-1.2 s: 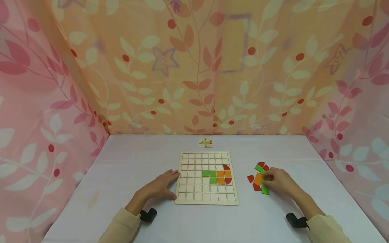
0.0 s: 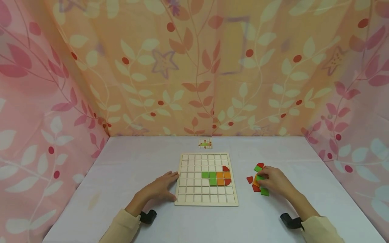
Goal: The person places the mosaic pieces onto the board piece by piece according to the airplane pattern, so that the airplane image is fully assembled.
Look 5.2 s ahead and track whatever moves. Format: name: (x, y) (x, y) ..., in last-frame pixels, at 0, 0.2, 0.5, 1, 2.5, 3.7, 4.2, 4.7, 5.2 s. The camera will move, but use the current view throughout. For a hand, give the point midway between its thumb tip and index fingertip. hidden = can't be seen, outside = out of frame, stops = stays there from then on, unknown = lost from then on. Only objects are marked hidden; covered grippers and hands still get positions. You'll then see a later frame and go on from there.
green square tile: (260, 178) (256, 178) (250, 176) (238, 177) (207, 180) stops
right hand: (258, 181) (253, 181) (247, 179) (236, 178) (204, 183) (202, 185) (204, 184) (223, 182) (243, 184)

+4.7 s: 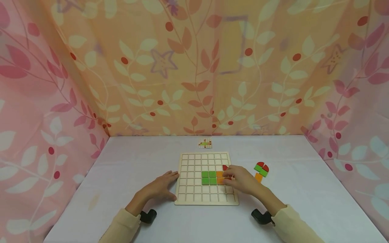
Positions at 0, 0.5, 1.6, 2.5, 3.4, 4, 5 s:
green square tile: hidden hidden (264, 189) (265, 188) (252, 178) (239, 172) (216, 168)
right hand: (222, 182) (243, 184) (261, 194) (262, 191) (249, 180) (236, 174) (213, 171)

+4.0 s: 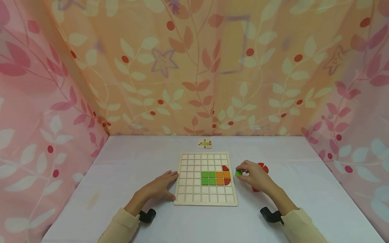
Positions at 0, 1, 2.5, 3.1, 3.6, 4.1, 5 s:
green square tile: (239, 173) (216, 169) (198, 173) stops
right hand: (236, 175) (213, 172) (194, 176) (194, 177) (194, 176) (213, 169) (254, 170)

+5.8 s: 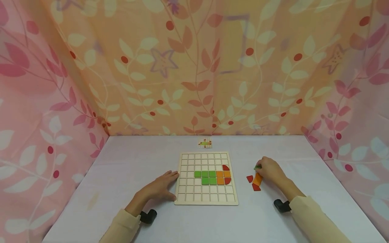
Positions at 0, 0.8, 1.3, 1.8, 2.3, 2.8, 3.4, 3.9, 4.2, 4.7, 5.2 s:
green square tile: (258, 167) (254, 167) (252, 166) (245, 164) (231, 164) (217, 168) (203, 174) (198, 179) stops
right hand: (257, 171) (252, 170) (250, 169) (242, 166) (229, 167) (214, 171) (199, 179) (195, 183) (195, 183) (197, 181) (220, 171)

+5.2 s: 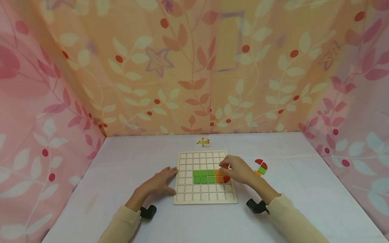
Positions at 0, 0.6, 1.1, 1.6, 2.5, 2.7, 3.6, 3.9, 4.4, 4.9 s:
green square tile: (262, 170) (262, 170) (262, 170) (263, 170) (264, 167) (262, 165) (234, 163) (225, 162) (212, 165) (203, 169)
right hand: (219, 170) (255, 170) (262, 173) (262, 175) (262, 172) (259, 170) (230, 165) (222, 165) (210, 168) (200, 172)

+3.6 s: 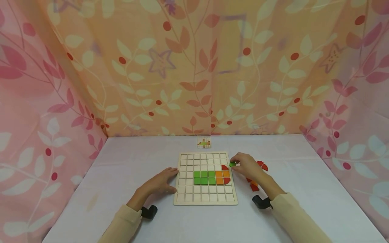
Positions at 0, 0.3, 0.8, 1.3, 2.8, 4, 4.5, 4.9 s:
green square tile: (234, 164) (226, 163) (213, 166) (204, 170) (190, 180) stops
right hand: (230, 166) (223, 166) (210, 169) (200, 173) (186, 184) (193, 180) (221, 167) (242, 160)

